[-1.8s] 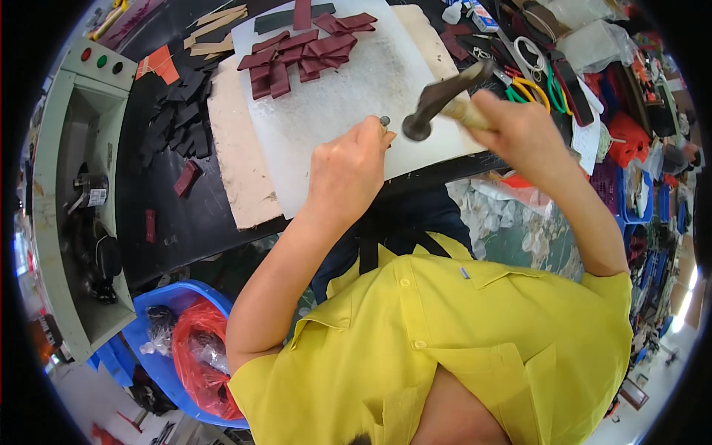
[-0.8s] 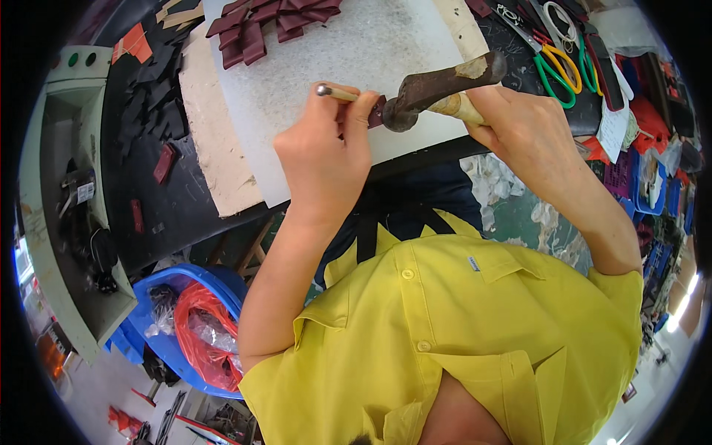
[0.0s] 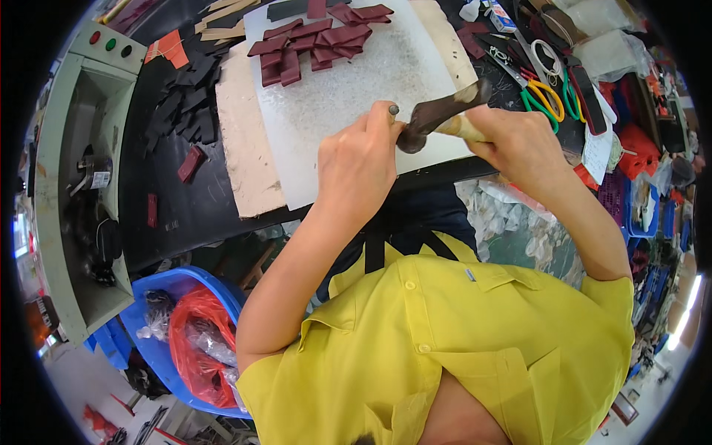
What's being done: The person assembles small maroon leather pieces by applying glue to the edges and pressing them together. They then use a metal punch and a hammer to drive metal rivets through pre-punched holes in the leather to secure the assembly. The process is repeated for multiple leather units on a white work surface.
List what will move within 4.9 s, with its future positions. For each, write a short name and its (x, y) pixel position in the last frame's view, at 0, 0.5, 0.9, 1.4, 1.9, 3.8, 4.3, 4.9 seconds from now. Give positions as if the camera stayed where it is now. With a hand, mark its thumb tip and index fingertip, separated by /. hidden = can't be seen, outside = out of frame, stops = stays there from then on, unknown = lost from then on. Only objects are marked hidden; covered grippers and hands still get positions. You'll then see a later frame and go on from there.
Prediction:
wooden-handled hammer: (458, 125) (443, 133) (443, 131) (441, 124) (446, 62) (540, 88) (513, 89) (513, 89)
tape-wrapped metal punch: (393, 113) (316, 128) (321, 136) (338, 135) (366, 124) (394, 124) (316, 118) (270, 76)
maroon leather template with four holes: (375, 137) (375, 137) (375, 137) (375, 137) (375, 137) (375, 137) (368, 142) (425, 73)
folded maroon leather piece: hidden hidden hidden hidden hidden hidden (362, 154) (179, 154)
left hand: (398, 123)/(388, 122) (333, 124)/(332, 125) (341, 135)/(332, 141) (354, 141)/(345, 143) (367, 139)/(356, 141) (379, 140)/(369, 138) (326, 134)/(331, 125) (198, 141)/(189, 144)
right hand: (470, 134)/(481, 120) (464, 138)/(468, 128) (465, 137)/(467, 126) (464, 134)/(464, 119) (462, 90)/(474, 72) (531, 91)/(543, 84) (386, 156)/(389, 141) (382, 38)/(363, 30)

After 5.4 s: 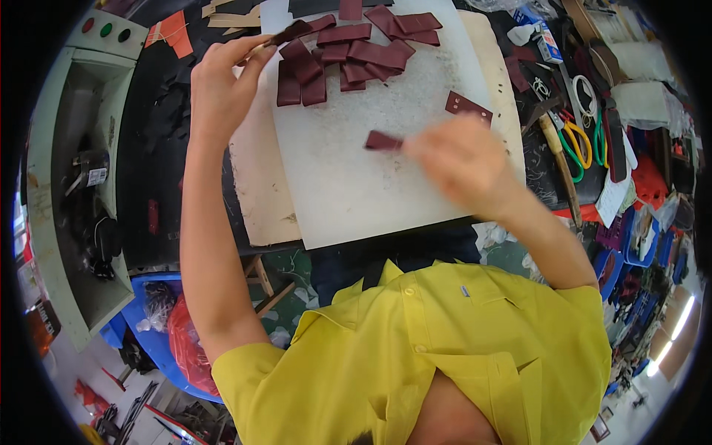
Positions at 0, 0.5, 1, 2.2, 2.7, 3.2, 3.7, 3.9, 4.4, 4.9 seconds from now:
tape-wrapped metal punch: (254, 52) (362, 219) (363, 228) (367, 233) stops
maroon leather template with four holes: (468, 109) (468, 109) (468, 109) (467, 108) (405, 188) stops
folded maroon leather piece: (386, 142) (460, 172) (404, 189) (404, 185) (380, 193) hidden hidden hidden hidden hidden
folded maroon leather piece: (289, 33) (401, 184) hidden hidden hidden hidden hidden hidden hidden hidden
left hand: (271, 57)/(271, 43) (380, 201)/(363, 163) (383, 207)/(355, 168) (372, 206)/(377, 194) (374, 206)/(377, 195) (377, 207)/(386, 193) (374, 205)/(382, 194) stops
right hand: (427, 162)/(414, 158) (476, 170)/(470, 161) (419, 177)/(418, 172) (481, 122)/(484, 111) (422, 179)/(421, 177) (418, 175)/(420, 172) (431, 152)/(451, 135) (434, 188)/(442, 169) (431, 196)/(435, 186) (429, 197)/(436, 190)

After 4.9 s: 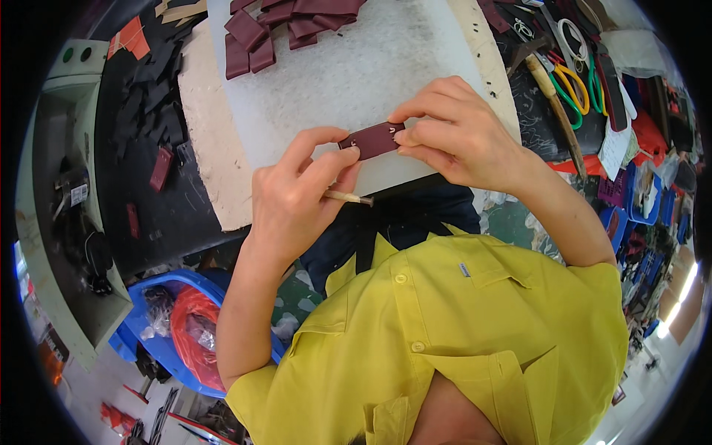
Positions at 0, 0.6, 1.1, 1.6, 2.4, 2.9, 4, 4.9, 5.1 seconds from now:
wooden-handled hammer: (543, 80) (543, 80) (543, 80) (543, 80) (580, 98) (536, 93) (477, 128) (466, 133) (463, 133)
tape-wrapped metal punch: (345, 197) (335, 104) (340, 116) (357, 121) (399, 119) (401, 114) (372, 115) (377, 114) (298, 115)
maroon leather template with four holes: (373, 140) (376, 145) (383, 144) (393, 139) hidden hidden (372, 149) stops
left hand: (349, 165)/(349, 155) (348, 107)/(351, 91) (365, 119)/(359, 118) (383, 127)/(366, 132) (399, 130)/(384, 141) (403, 131)/(386, 137) (392, 119)/(377, 126) (391, 118)/(374, 122) (334, 112)/(323, 119)
right hand: (409, 151)/(414, 141) (408, 152)/(414, 144) (407, 150)/(414, 139) (417, 141)/(421, 127) (552, 100)/(563, 83) (512, 115)/(548, 104) (466, 141)/(499, 124) (461, 139)/(492, 125) (466, 138)/(492, 125)

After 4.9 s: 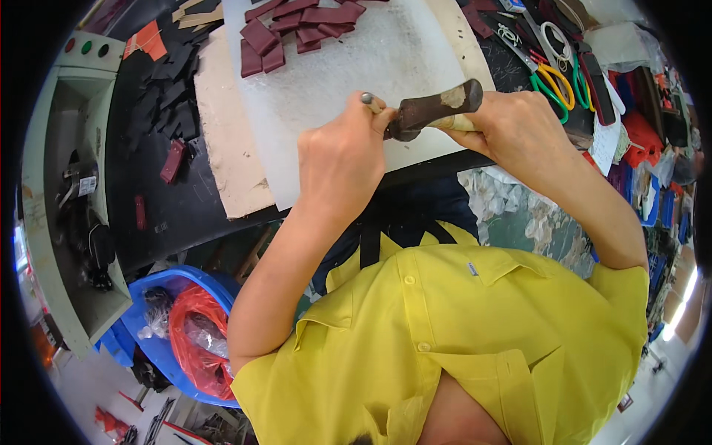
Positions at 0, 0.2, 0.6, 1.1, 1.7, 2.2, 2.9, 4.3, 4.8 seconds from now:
wooden-handled hammer: (452, 120) (449, 121) (455, 123) (449, 118) (462, 40) (424, 112) (431, 118) (536, 73) (536, 73)
tape-wrapped metal punch: (373, 106) (304, 104) (309, 123) (323, 124) (357, 109) (323, 125) (320, 115) (302, 120) (252, 87)
maroon leather template with four holes: (368, 132) (368, 132) (368, 132) (368, 132) (368, 132) (368, 132) (368, 132) (367, 133) (421, 52)
folded maroon leather piece: hidden hidden hidden hidden hidden hidden hidden (362, 147) (169, 148)
left hand: (385, 109)/(370, 113) (335, 102)/(326, 109) (335, 124)/(325, 133) (347, 130)/(331, 137) (361, 127)/(343, 135) (335, 126)/(328, 126) (338, 121)/(331, 121) (315, 125)/(319, 115) (180, 131)/(168, 133)
right hand: (449, 127)/(475, 113) (453, 126)/(475, 111) (459, 133)/(453, 114) (452, 129)/(476, 112) (448, 73)/(473, 59) (427, 128)/(450, 108) (432, 133)/(451, 113) (393, 131)/(392, 122) (355, 29)/(351, 10)

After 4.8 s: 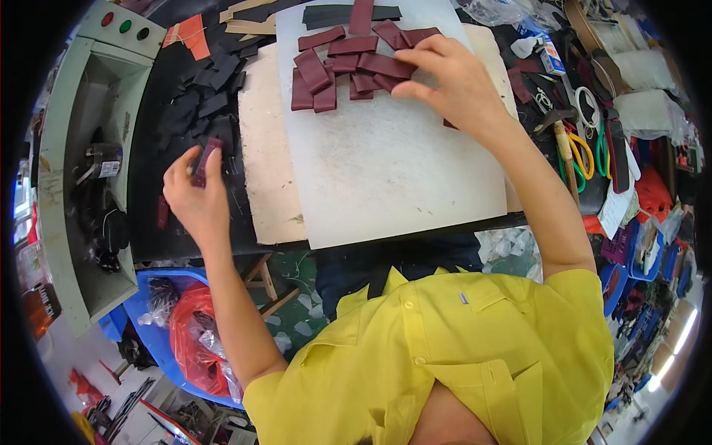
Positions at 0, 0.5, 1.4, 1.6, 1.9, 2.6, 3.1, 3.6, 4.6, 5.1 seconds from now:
tape-wrapped metal punch: (303, 126) (265, 89) (377, 214) (388, 218) (380, 215) (385, 216) (390, 211) (390, 216) stops
maroon leather template with four holes: (449, 123) (449, 123) (449, 123) (449, 123) (449, 123) (458, 119) (423, 182) stops
folded maroon leather piece: (386, 66) (456, 156) (420, 183) (421, 182) (420, 181) (419, 180) (395, 182) hidden hidden hidden
folded maroon leather piece: (313, 70) (299, 60) hidden hidden hidden hidden hidden hidden hidden hidden
left hand: (221, 148)/(208, 146) (295, 77)/(283, 73) (393, 202)/(394, 165) (389, 203)/(400, 189) (385, 204)/(399, 188) (392, 205)/(396, 193) (393, 203)/(397, 192) (386, 202)/(403, 187) (382, 200)/(399, 189) (383, 200)/(397, 190)
right hand: (407, 82)/(406, 61) (472, 187)/(468, 178) (433, 175)/(433, 171) (443, 163)/(452, 152) (443, 196)/(450, 178) (468, 142)/(472, 130) (437, 178)/(435, 177) (432, 176)/(436, 174) (443, 194)/(444, 182) (441, 193)/(445, 184)

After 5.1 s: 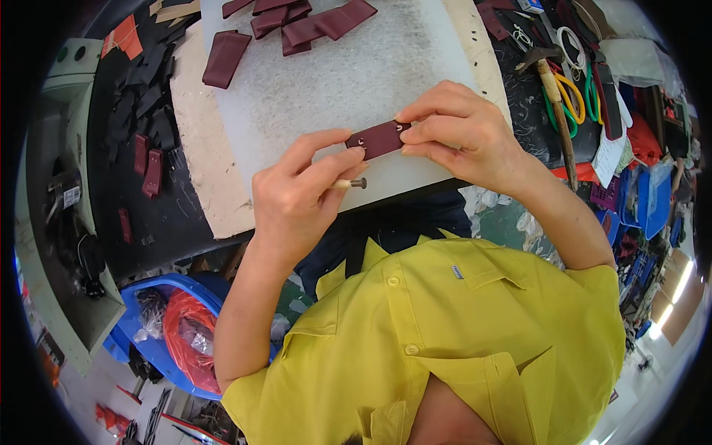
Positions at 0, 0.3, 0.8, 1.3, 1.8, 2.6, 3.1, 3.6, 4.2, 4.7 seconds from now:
wooden-handled hammer: (550, 86) (550, 86) (550, 86) (550, 86) (550, 86) (550, 88) (592, 70) (553, 69) (472, 131) (472, 129)
tape-wrapped metal punch: (345, 184) (342, 185) (343, 186) (277, 111) (346, 109) (366, 124) (394, 120) (415, 102) (351, 112) (361, 107)
maroon leather template with four holes: (378, 139) (377, 140) (377, 140) (378, 142) (391, 143) (404, 139) stops
left hand: (341, 166)/(355, 153) (351, 167)/(350, 158) (356, 165)/(350, 156) (301, 105)/(306, 80) (369, 112)/(366, 109) (392, 128)/(376, 136) (407, 129)/(388, 142) (412, 124)/(396, 130) (383, 116)/(371, 121) (392, 115)/(374, 121)
right hand: (411, 149)/(414, 137) (412, 150)/(417, 139) (410, 151)/(418, 141) (409, 150)/(417, 142) (409, 152)/(421, 138) (509, 84)/(516, 73) (569, 85)/(581, 79) (561, 105)/(583, 100) (486, 148)/(501, 133) (487, 148)/(505, 136)

